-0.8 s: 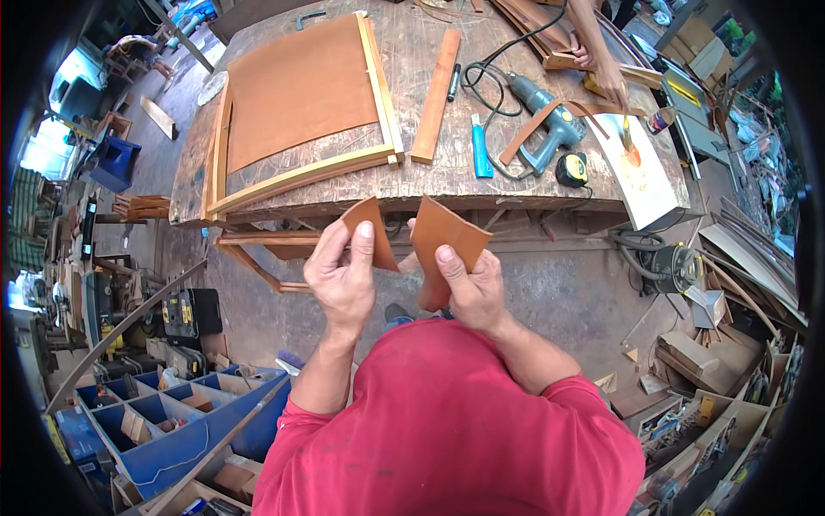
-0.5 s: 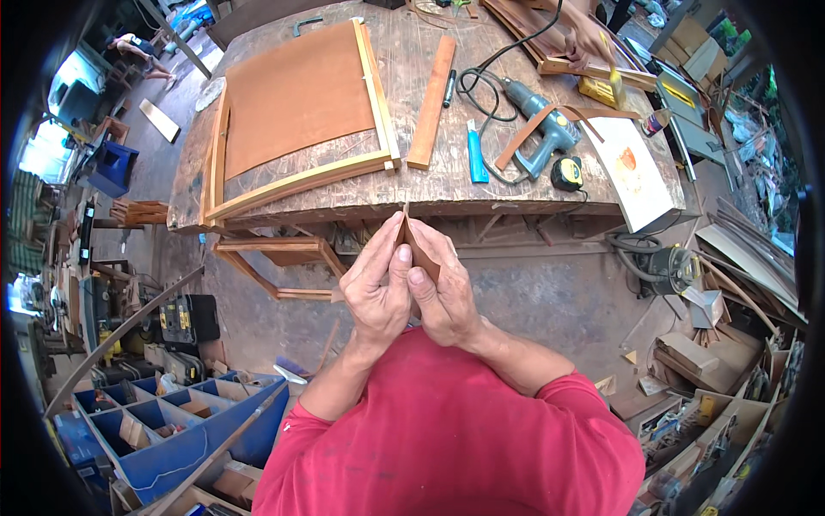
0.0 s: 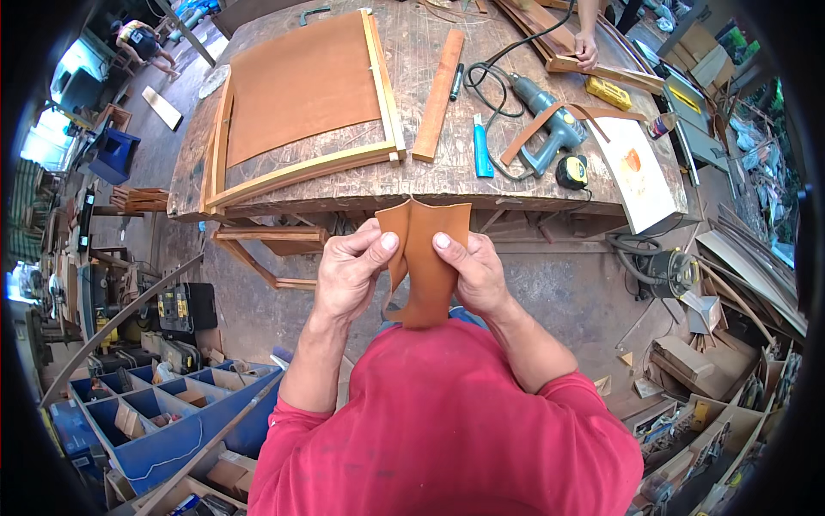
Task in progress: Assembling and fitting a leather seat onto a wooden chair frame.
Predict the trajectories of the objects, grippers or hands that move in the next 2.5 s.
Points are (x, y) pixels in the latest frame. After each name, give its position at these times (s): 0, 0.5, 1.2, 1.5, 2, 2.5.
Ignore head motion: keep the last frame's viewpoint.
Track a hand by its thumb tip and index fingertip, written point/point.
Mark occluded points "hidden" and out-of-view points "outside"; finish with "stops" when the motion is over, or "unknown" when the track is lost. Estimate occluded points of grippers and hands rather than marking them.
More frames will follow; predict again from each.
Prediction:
wide brown leather strip: (423, 258) (426, 262) (425, 257) (439, 265) (441, 269) (435, 266)
left hand: (389, 239)/(404, 231) (387, 243)/(407, 234) (385, 241)/(400, 231) (405, 248)/(410, 232) (425, 256)/(430, 240) (425, 254)/(429, 232)
right hand: (438, 241)/(416, 240) (436, 245)/(421, 245) (436, 261)/(427, 250) (452, 263)/(435, 251) (444, 260)/(436, 231) (435, 263)/(428, 225)

